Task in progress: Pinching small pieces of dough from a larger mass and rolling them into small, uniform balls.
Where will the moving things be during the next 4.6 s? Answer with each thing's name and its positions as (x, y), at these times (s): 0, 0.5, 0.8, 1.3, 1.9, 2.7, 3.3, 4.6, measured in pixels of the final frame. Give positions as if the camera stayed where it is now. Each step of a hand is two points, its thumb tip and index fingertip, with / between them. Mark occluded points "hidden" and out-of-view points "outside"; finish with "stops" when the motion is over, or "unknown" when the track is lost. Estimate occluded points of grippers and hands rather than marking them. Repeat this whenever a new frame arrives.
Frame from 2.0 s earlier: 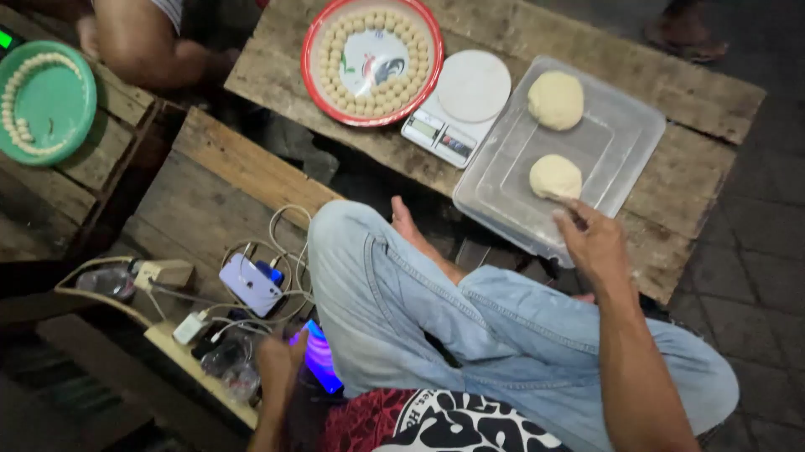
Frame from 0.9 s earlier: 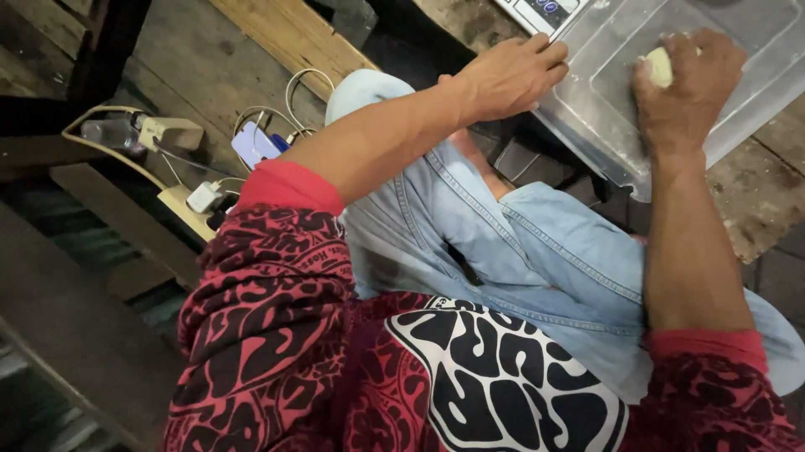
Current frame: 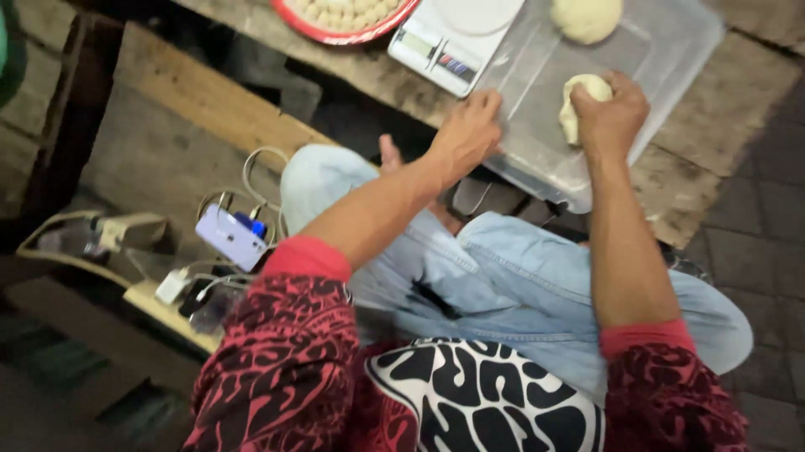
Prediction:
smaller lump of pale dough: (584, 105) (561, 120) (557, 113) (567, 100) (556, 102) (566, 93) (574, 117) (574, 112)
left hand: (495, 148)/(487, 128) (497, 123)/(487, 118) (503, 123)/(490, 114) (513, 129)/(496, 118) (509, 167)/(495, 126) (513, 161)/(496, 125) (504, 140)/(493, 122) (497, 138)/(491, 109)
right hand: (581, 89)/(597, 77) (540, 169)/(567, 140) (537, 138)/(541, 90) (525, 114)/(584, 87) (535, 106)/(544, 87) (522, 122)/(527, 98) (531, 139)/(581, 116) (509, 162)/(549, 136)

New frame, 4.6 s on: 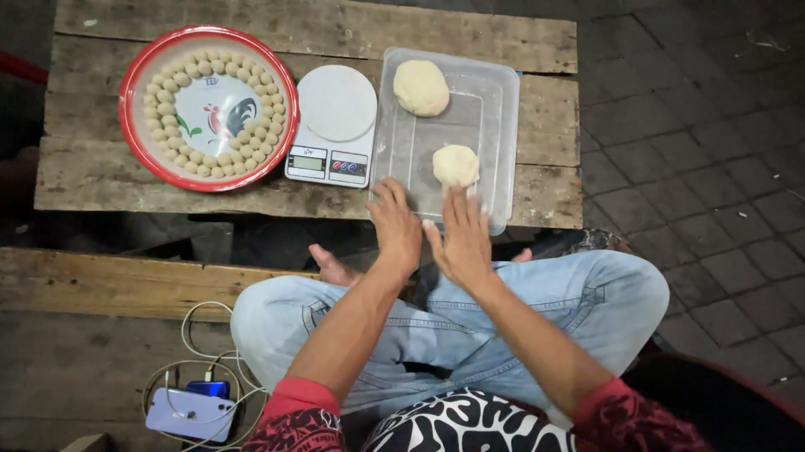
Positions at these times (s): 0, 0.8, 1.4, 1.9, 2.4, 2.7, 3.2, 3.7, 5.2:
smaller lump of pale dough: (455, 166) (454, 148) (454, 153) (453, 157) (465, 187) (546, 165) (446, 145) (455, 154) (458, 153)
left hand: (406, 208)/(389, 187) (417, 215)/(391, 191) (409, 208)/(392, 192) (422, 217)/(395, 195) (414, 206)/(395, 186) (422, 210)/(397, 189) (420, 213)/(399, 196) (454, 195)/(439, 141) (448, 153)/(437, 120)
right hand: (426, 226)/(446, 191) (425, 166)/(450, 130) (452, 162)/(465, 128) (449, 172)/(464, 144) (464, 200)/(486, 190) (548, 172)/(574, 151) (460, 196)/(459, 185) (478, 172)/(485, 146) (473, 177)/(482, 152)

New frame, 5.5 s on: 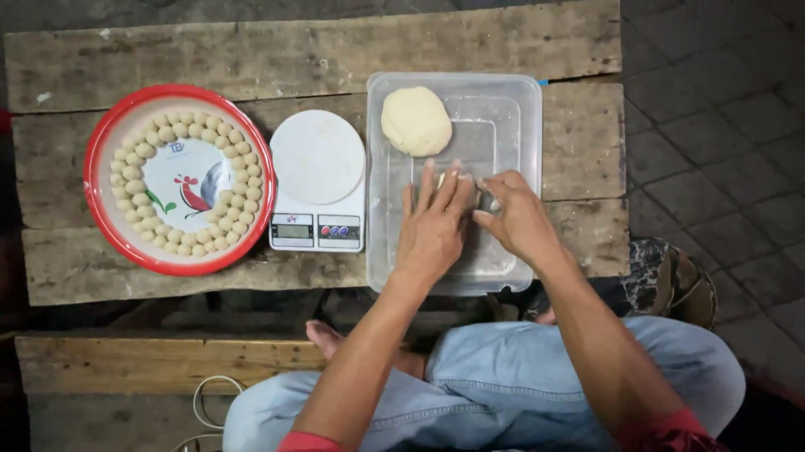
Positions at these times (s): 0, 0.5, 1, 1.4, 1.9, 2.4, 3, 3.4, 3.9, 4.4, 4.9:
smaller lump of pale dough: (450, 188) (451, 188) (444, 185) (447, 187) (446, 187) (427, 184) (439, 192) (436, 194) (438, 193) (432, 191) hidden
small piece of dough: hidden hidden hidden hidden hidden hidden hidden hidden hidden (474, 187) (438, 191)
left hand: (463, 223)/(467, 179) (455, 215)/(470, 183) (469, 210)/(465, 180) (454, 203)/(466, 182) (450, 198)/(461, 186) (430, 201)/(444, 192) (454, 214)/(457, 188) (447, 218)/(450, 191) (444, 215)/(456, 191) (461, 229)/(454, 177) (448, 194)/(441, 178)
right hand: (474, 219)/(480, 185) (472, 206)/(481, 190) (467, 199)/(473, 188) (470, 202)/(473, 189) (466, 211)/(474, 194) (447, 207)/(455, 187) (452, 207)/(467, 190) (456, 202)/(464, 194) (461, 211)/(468, 196) (488, 187)/(489, 169) (506, 188)/(476, 151)

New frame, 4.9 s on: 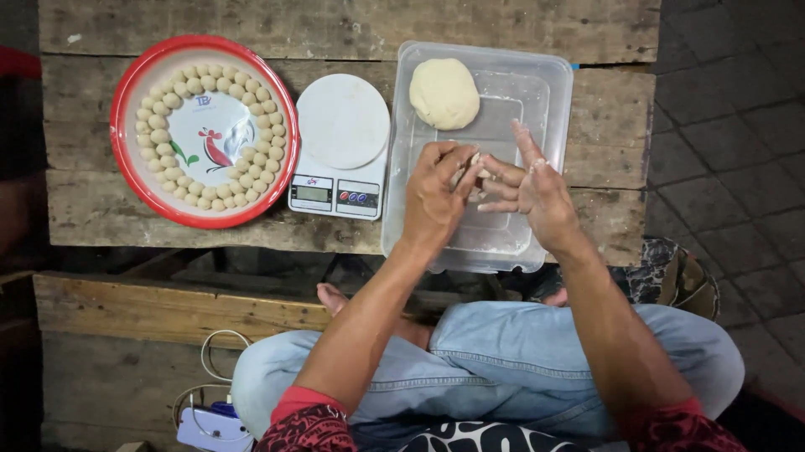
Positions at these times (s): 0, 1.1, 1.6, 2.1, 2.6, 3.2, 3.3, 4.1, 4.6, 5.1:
small piece of dough: (475, 161) (359, 133) (357, 133) (478, 155) (492, 166) (494, 171) (490, 166) (497, 166) (481, 177) hidden
left hand: (483, 168)/(478, 151) (293, 97)/(286, 108) (349, 138)/(342, 112) (482, 163)/(468, 151) (485, 160)/(481, 157) (494, 166)/(492, 163) (493, 166)/(491, 154) (490, 151)/(491, 193) (477, 165)/(484, 149) (507, 211)/(504, 186)
right hand: (544, 165)/(515, 128) (509, 174)/(510, 168) (499, 174)/(499, 172) (474, 183)/(492, 149) (494, 178)/(505, 156) (494, 176)/(501, 159) (494, 178)/(501, 158) (495, 171)/(508, 158) (496, 167)/(512, 139) (479, 263)/(461, 173)

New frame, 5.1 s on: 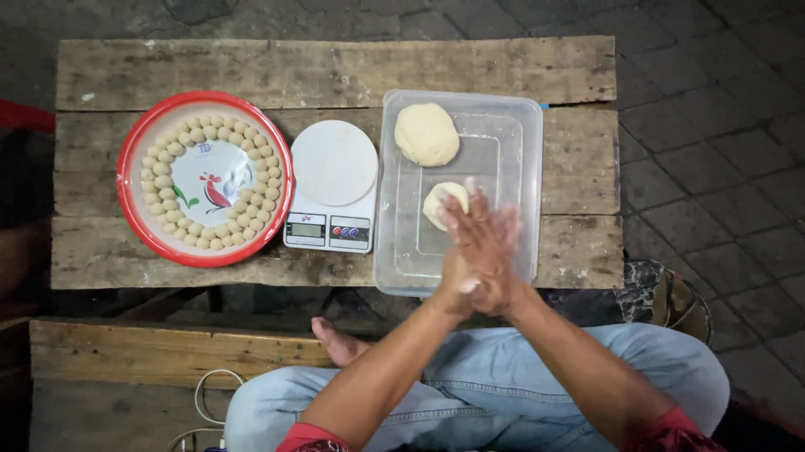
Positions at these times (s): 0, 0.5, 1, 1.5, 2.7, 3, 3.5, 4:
left hand: (492, 242)/(487, 220) (505, 258)/(502, 227) (500, 256)/(517, 252) (510, 255)/(508, 263) (477, 214)/(489, 189) (458, 188)/(480, 174) (462, 197)/(475, 204) (358, 183)/(356, 164)
right hand: (465, 291)/(442, 209) (472, 276)/(465, 205) (487, 244)/(490, 181) (494, 242)/(485, 173) (440, 288)/(424, 221) (455, 246)/(454, 194) (439, 274)/(429, 202) (490, 193)/(487, 153)

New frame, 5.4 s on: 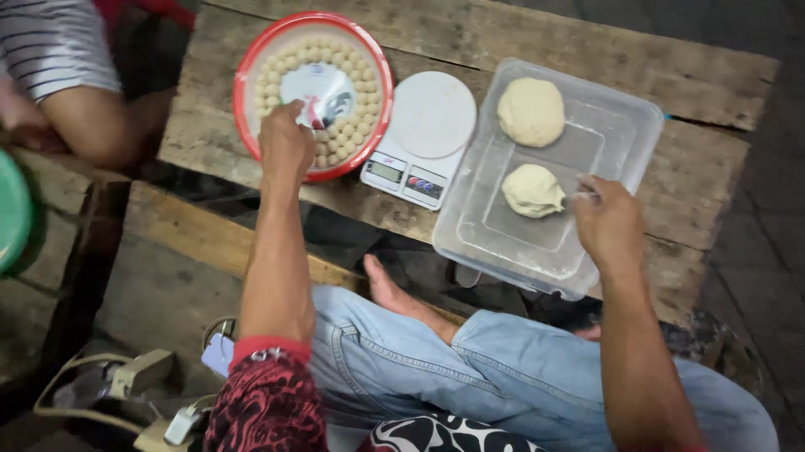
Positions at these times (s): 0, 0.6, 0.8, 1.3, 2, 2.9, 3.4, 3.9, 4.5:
small piece of dough: hidden hidden hidden hidden (579, 205) (563, 212) (558, 223) (545, 181) (541, 179)
left hand: (297, 129)/(302, 107) (520, 225)/(548, 188) (516, 227)/(555, 191) (516, 224)/(543, 187) (523, 233)/(538, 185) (538, 219)/(553, 174) (536, 204)/(542, 200) (550, 199)/(545, 167) (547, 197)/(541, 162)
right hand: (578, 200)/(582, 181) (551, 211)/(563, 194) (551, 203)/(565, 192) (546, 209)/(558, 198) (587, 206)/(590, 195) (565, 222)/(566, 209) (563, 222)/(564, 208) (605, 192)/(554, 177) (574, 186)/(549, 176)

